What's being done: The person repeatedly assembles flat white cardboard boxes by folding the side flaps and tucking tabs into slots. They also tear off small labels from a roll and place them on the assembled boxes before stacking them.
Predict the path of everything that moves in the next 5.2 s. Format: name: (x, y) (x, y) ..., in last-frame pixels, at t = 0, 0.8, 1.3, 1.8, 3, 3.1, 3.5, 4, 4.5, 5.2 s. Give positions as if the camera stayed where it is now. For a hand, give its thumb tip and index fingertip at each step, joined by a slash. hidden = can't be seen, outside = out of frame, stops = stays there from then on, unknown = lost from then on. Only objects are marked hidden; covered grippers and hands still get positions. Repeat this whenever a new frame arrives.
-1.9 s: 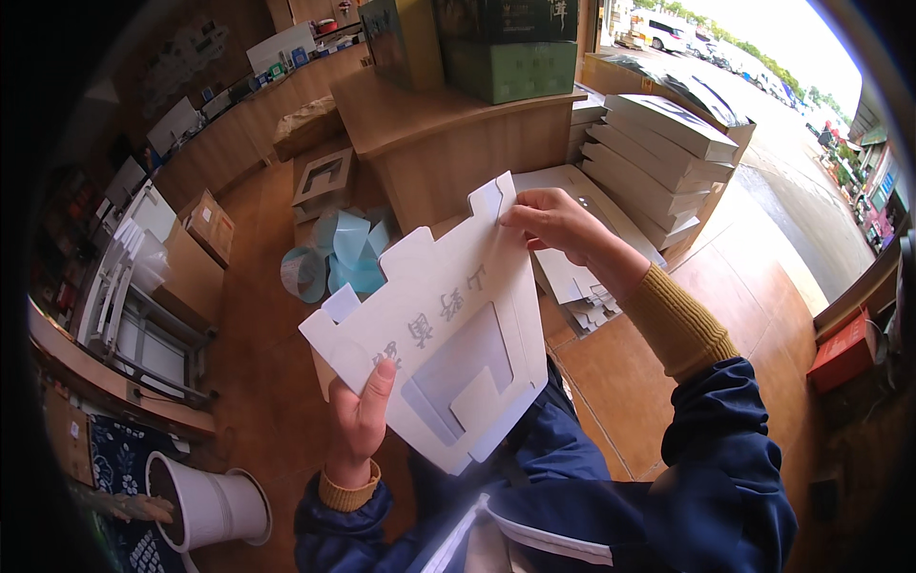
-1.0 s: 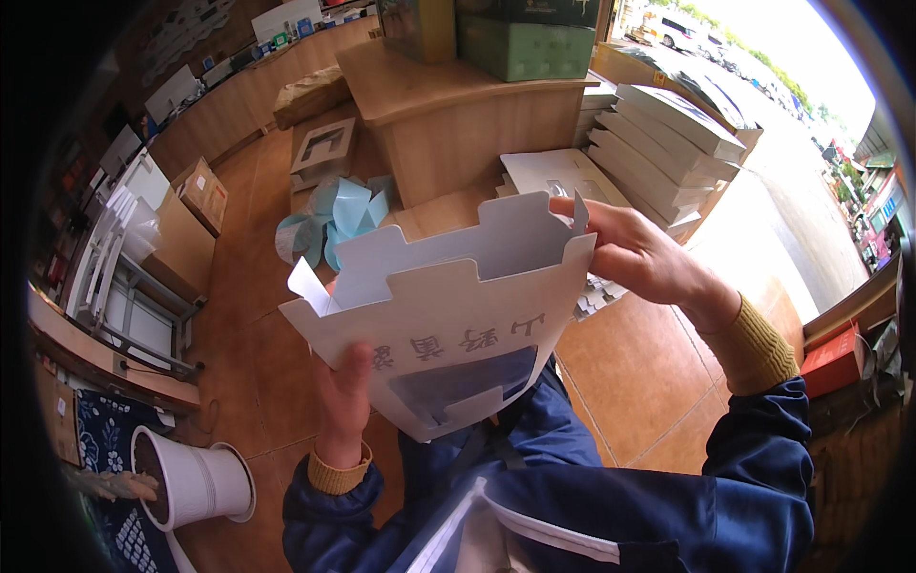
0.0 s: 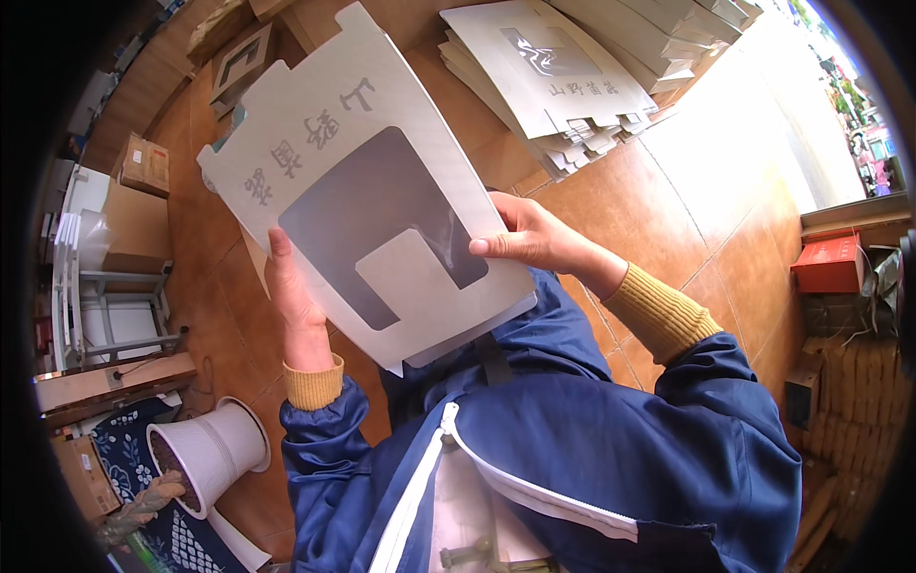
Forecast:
white cardboard box with window: (369, 201) (399, 230) (419, 234) (426, 252) (430, 270) (431, 271) (433, 283) (434, 280) (425, 285) (451, 222)
left hand: (275, 234)/(308, 209) (214, 226)/(258, 178) (247, 210)/(274, 174) (267, 231)/(280, 197) (289, 254)/(312, 205) (299, 264)/(316, 209) (310, 282)/(327, 234) (324, 278)/(337, 237) (333, 372)/(296, 239) (403, 287)/(371, 256)
right hand: (469, 246)/(454, 213) (481, 161)/(467, 118) (514, 77)/(490, 88) (519, 105)/(493, 96) (469, 159)/(460, 158) (465, 184)/(463, 167) (459, 209)/(444, 178) (469, 205)/(448, 185) (520, 273)/(435, 156) (530, 313)/(512, 307)

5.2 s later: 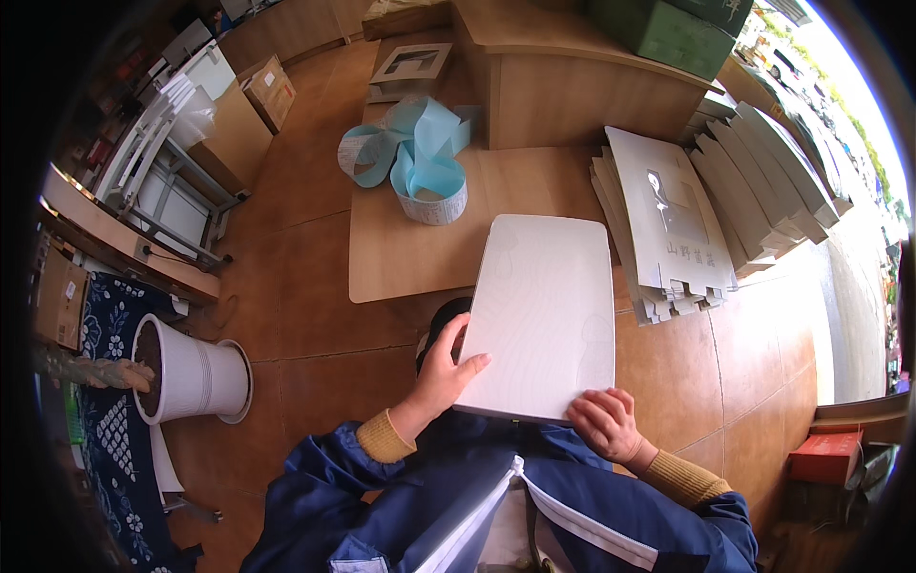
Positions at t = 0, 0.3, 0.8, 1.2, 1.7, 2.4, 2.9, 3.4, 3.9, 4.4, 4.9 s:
label roll with blue backing: (415, 160) (415, 160) (411, 157) (427, 138) (430, 139) (425, 158) (421, 158) (421, 169) stops
small white printed label: hidden hidden hidden hidden (462, 139) (454, 151) (523, 112) (532, 232) (530, 315) (521, 325) (517, 319)
left hand: (489, 356)/(472, 315) (453, 294)/(436, 263) (433, 210)/(424, 201) (428, 185)/(404, 162) (457, 149)/(455, 152) (448, 167)/(452, 154) (431, 158)/(410, 147) (518, 232)/(524, 239) (508, 312)/(500, 292) (505, 323)/(493, 288) (499, 318)/(494, 284)
right hand: (578, 422)/(570, 413) (570, 397)/(568, 382) (449, 183)/(451, 171) (532, 47)/(529, 53) (454, 66)/(469, 48) (459, 155)/(452, 138) (549, 121)/(553, 109) (562, 257)/(584, 210) (550, 323)/(553, 329) (540, 331)/(549, 337) (536, 326)/(546, 332)

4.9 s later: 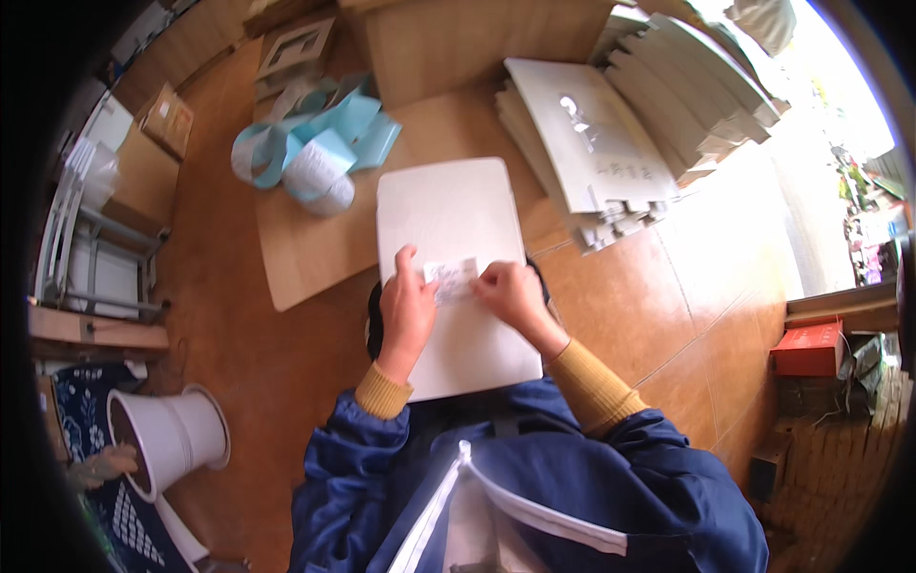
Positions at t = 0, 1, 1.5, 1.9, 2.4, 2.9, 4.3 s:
white cardboard box with window: (455, 275) (455, 275) (455, 275) (455, 275) (455, 278) (453, 279) (723, 49)
left hand: (431, 284)/(415, 250) (435, 284)/(415, 250) (435, 284)/(415, 249) (425, 283)/(387, 248) (414, 284)/(376, 264) (406, 285)/(377, 273) (445, 233)/(425, 221)
right hand: (472, 282)/(484, 285) (473, 281)/(485, 285) (475, 279)/(485, 283) (475, 283)/(489, 285) (500, 226)/(485, 222) (523, 274)/(540, 250) (744, 74)/(754, 53)

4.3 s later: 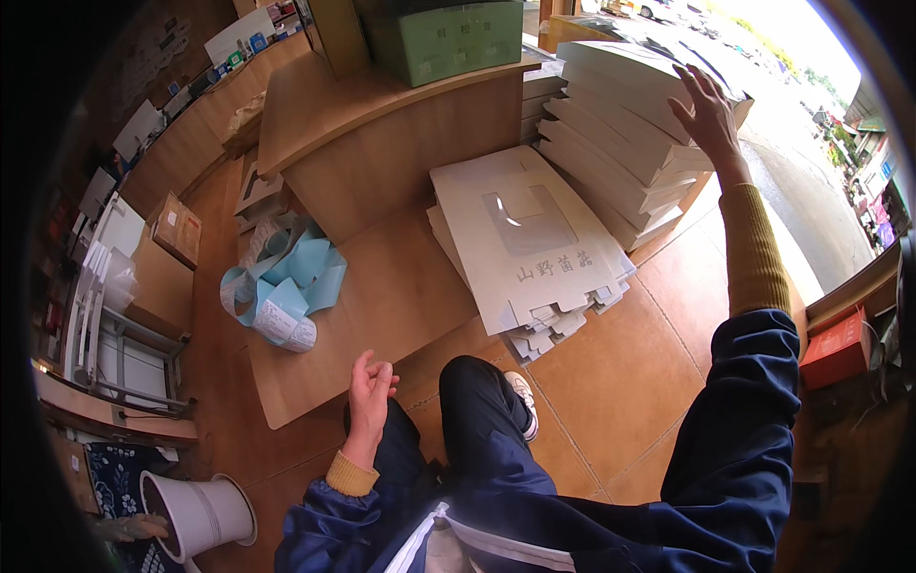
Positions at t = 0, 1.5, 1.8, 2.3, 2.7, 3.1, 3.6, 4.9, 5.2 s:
white cardboard box with window: (527, 233) (343, 376) (354, 392) (228, 339) (305, 387) (319, 406) (296, 457) (347, 399) (347, 417)
left hand: (386, 366)/(374, 353) (252, 359)/(247, 328) (280, 378)/(278, 359) (326, 489)/(212, 384) (202, 414)/(216, 377) (242, 489)/(243, 414) (212, 463)/(200, 396) (270, 390)/(301, 363) (233, 381)/(275, 351)
right hand: (669, 97)/(673, 64) (423, 295)/(430, 256) (414, 316)/(428, 270) (282, 453)/(225, 396) (344, 247)/(375, 207) (362, 266)/(380, 267) (366, 387)/(349, 366) (426, 471)/(421, 413) (437, 477)/(437, 408)

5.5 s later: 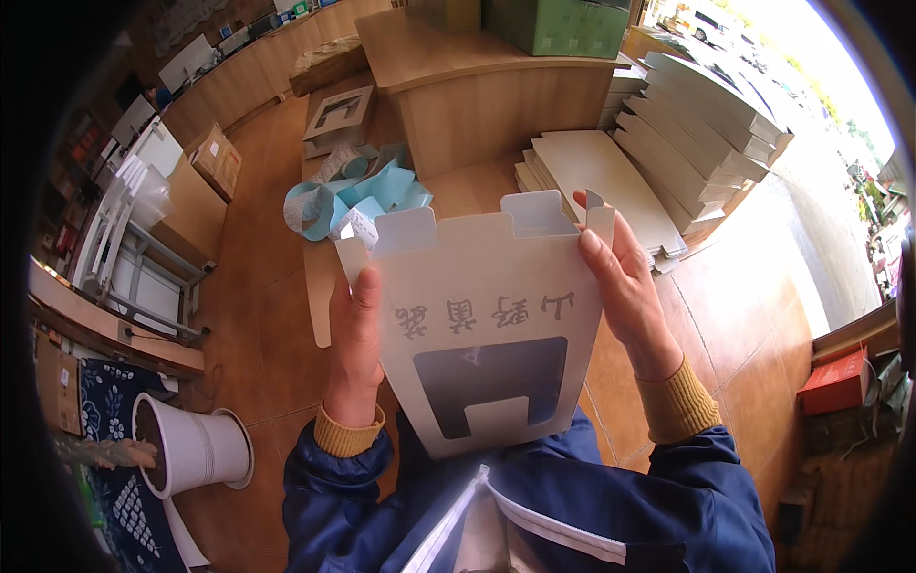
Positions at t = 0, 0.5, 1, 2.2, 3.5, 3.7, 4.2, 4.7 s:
white cardboard box with window: (484, 327) (470, 344) (477, 351) (476, 364) (472, 394) (471, 392) (464, 382) (463, 375)
left hand: (356, 268)/(391, 244) (355, 275)/(400, 257) (346, 276)/(397, 258) (367, 294)/(401, 273) (423, 368)/(440, 329) (417, 368)/(433, 336) (420, 355)/(427, 331) (416, 344)/(422, 329)
right hand: (586, 241)/(578, 202) (582, 241)/(573, 208) (603, 242)/(581, 215) (580, 271)/(549, 245) (554, 347)/(534, 318) (551, 353)/(539, 326) (541, 346)/(524, 321) (534, 338)/(519, 310)

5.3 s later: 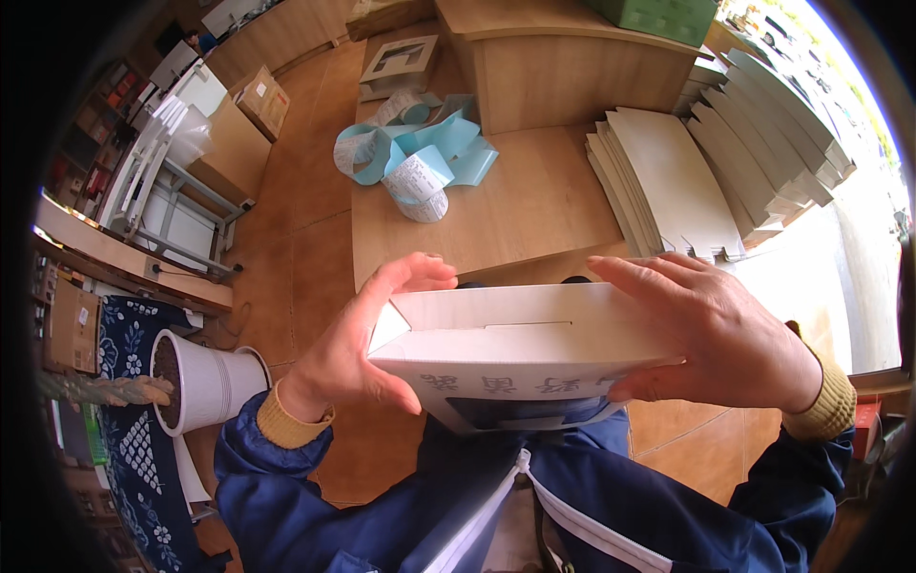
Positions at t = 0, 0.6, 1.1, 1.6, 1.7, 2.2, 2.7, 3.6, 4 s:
white cardboard box with window: (518, 351) (554, 190) (538, 317) stops
label roll with blue backing: (415, 158) (415, 158) (415, 158) (415, 158) (415, 158) (408, 132) (418, 149) (424, 159) (424, 159)
small white printed label: hidden hidden (416, 177) (416, 177) (416, 177) (458, 136) (495, 147) (528, 273) (535, 310)
left hand: (430, 411)/(441, 254) (390, 175)/(437, 171) (494, 342)/(484, 313) (405, 199)/(381, 170) (394, 193)/(382, 169) (445, 144)/(450, 137) (436, 164)/(441, 144) (504, 272)/(511, 274) (520, 314)/(512, 303)
right hand: (624, 395)/(606, 270) (634, 325)/(614, 318) (597, 323)/(599, 306) (592, 286)/(601, 251) (562, 259)/(564, 235) (463, 153)/(466, 130) (510, 142)/(514, 143) (568, 263)/(559, 267) (564, 318)/(567, 326)

